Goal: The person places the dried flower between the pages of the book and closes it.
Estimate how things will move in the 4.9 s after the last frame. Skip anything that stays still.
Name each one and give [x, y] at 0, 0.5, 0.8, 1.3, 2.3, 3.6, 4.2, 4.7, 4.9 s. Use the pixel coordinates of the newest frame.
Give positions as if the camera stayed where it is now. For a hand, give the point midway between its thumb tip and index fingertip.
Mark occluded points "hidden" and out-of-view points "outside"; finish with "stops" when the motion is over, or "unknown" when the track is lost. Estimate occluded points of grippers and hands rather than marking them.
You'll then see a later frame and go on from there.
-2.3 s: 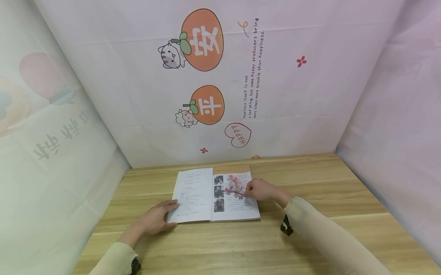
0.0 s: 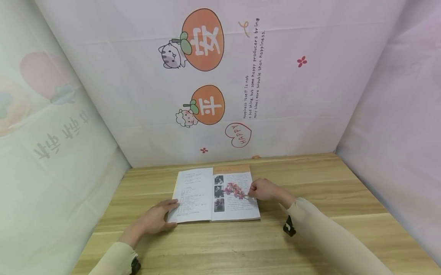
right hand: [256, 196] [257, 196] [258, 197] [261, 198] [263, 206] [261, 203] stops

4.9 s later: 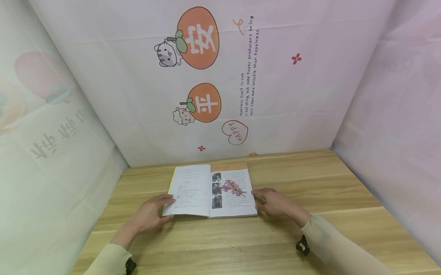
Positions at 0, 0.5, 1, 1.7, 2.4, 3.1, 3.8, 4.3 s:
left hand: [178, 208] [177, 206] [177, 205] [178, 203] [181, 203] [185, 199] [183, 189] [182, 187]

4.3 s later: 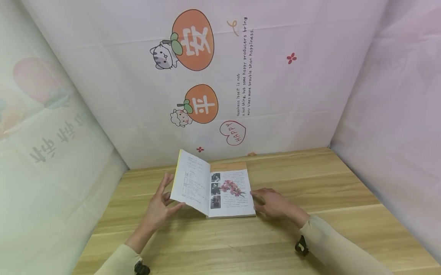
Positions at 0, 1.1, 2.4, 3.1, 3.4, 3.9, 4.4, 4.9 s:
book with yellow cover: [211, 187] [212, 186] [216, 186] [220, 186] [221, 186] [225, 186] [229, 186] [229, 186]
left hand: [180, 188] [187, 190] [195, 188] [200, 187] [203, 186] [208, 187] [214, 186] [220, 188]

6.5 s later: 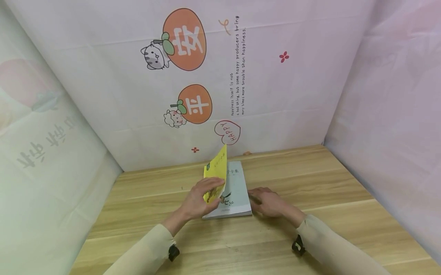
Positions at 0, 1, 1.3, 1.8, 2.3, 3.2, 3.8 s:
left hand: [228, 191] [235, 195] [238, 197] [240, 200] [243, 203] [244, 206] [234, 206]

